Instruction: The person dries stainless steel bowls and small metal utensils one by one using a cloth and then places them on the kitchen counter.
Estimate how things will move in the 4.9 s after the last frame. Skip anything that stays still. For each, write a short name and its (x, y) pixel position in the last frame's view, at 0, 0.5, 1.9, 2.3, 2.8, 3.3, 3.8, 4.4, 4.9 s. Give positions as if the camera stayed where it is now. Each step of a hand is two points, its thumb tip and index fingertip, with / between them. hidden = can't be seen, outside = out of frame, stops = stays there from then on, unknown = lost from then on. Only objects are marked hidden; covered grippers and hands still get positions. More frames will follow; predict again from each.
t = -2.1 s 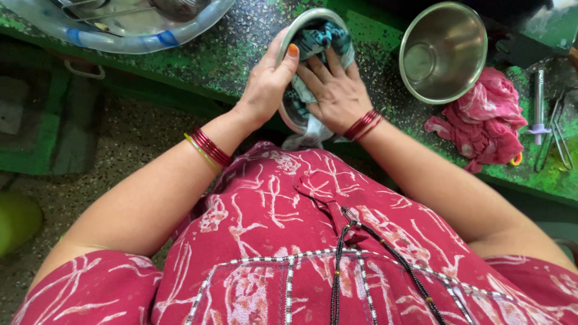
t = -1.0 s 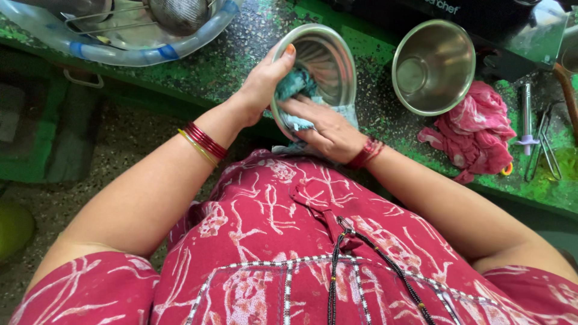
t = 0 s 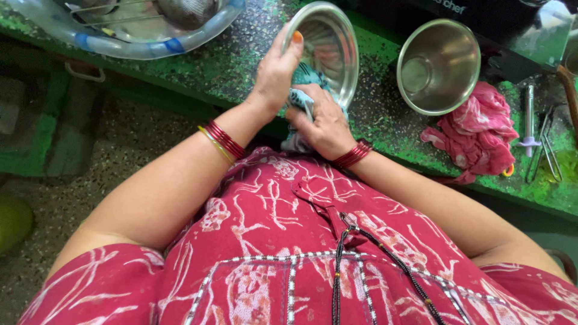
fluted stainless steel bowl: (322, 60) (317, 54) (315, 53) (330, 56) (305, 77) (306, 73) (308, 53) (310, 54) (381, 33)
teal patterned cloth: (303, 97) (309, 94) (306, 96) (330, 94) (319, 101) (310, 98) (306, 94) (306, 93) (377, 79)
left hand: (298, 38)/(299, 21) (299, 40)/(292, 17) (289, 48)/(284, 20) (296, 60)/(299, 51) (273, 63)/(280, 55) (273, 67)/(274, 49) (280, 64)/(276, 45) (279, 55)/(281, 29) (334, 44)/(356, 40)
right hand: (295, 123)/(295, 100) (304, 120)/(304, 95) (313, 123)/(299, 96) (336, 120)/(318, 102) (332, 129)/(309, 112) (329, 128)/(302, 109) (314, 120)/(296, 100) (313, 122)/(299, 99) (371, 120)/(358, 91)

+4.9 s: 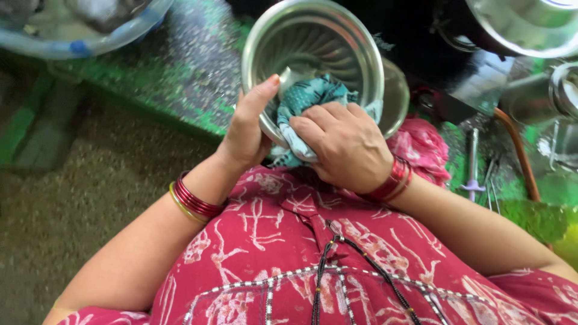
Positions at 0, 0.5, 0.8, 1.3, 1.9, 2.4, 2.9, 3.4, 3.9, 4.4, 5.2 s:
fluted stainless steel bowl: (312, 72) (478, 128) (483, 180) (466, 175) (469, 182) (456, 184) (455, 175) (467, 174) (467, 178) (451, 175) (439, 165)
teal patterned cloth: (312, 113) (454, 151) (480, 196) (457, 192) (476, 205) (458, 211) (443, 200) (436, 188) (440, 185) (428, 187) (433, 192)
left hand: (270, 81)/(292, 77) (444, 132)/(445, 101) (468, 166)/(474, 143) (449, 167)/(455, 145) (453, 172)/(459, 153) (440, 176)/(449, 160) (438, 166)/(445, 151) (450, 169)/(453, 146) (452, 163)/(457, 146) (444, 154)/(449, 146) (429, 128)/(423, 117)
right hand: (310, 150)/(294, 124) (424, 184)/(437, 151) (461, 217)/(459, 193) (438, 216)/(441, 190) (449, 222)/(451, 201) (433, 217)/(436, 202) (421, 211)/(423, 192) (421, 202)/(432, 186) (426, 196)/(437, 180) (417, 212)/(426, 183) (427, 211)/(432, 190)

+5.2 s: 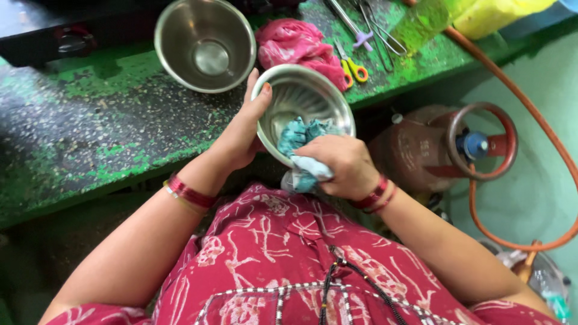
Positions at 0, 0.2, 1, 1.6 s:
fluted stainless steel bowl: (303, 115) (279, 145) outside outside
teal patterned cloth: (304, 152) (338, 159) outside outside
left hand: (265, 86)/(263, 70) (221, 87)/(252, 83) outside outside
right hand: (310, 173)/(302, 152) (325, 149)/(330, 129) outside outside

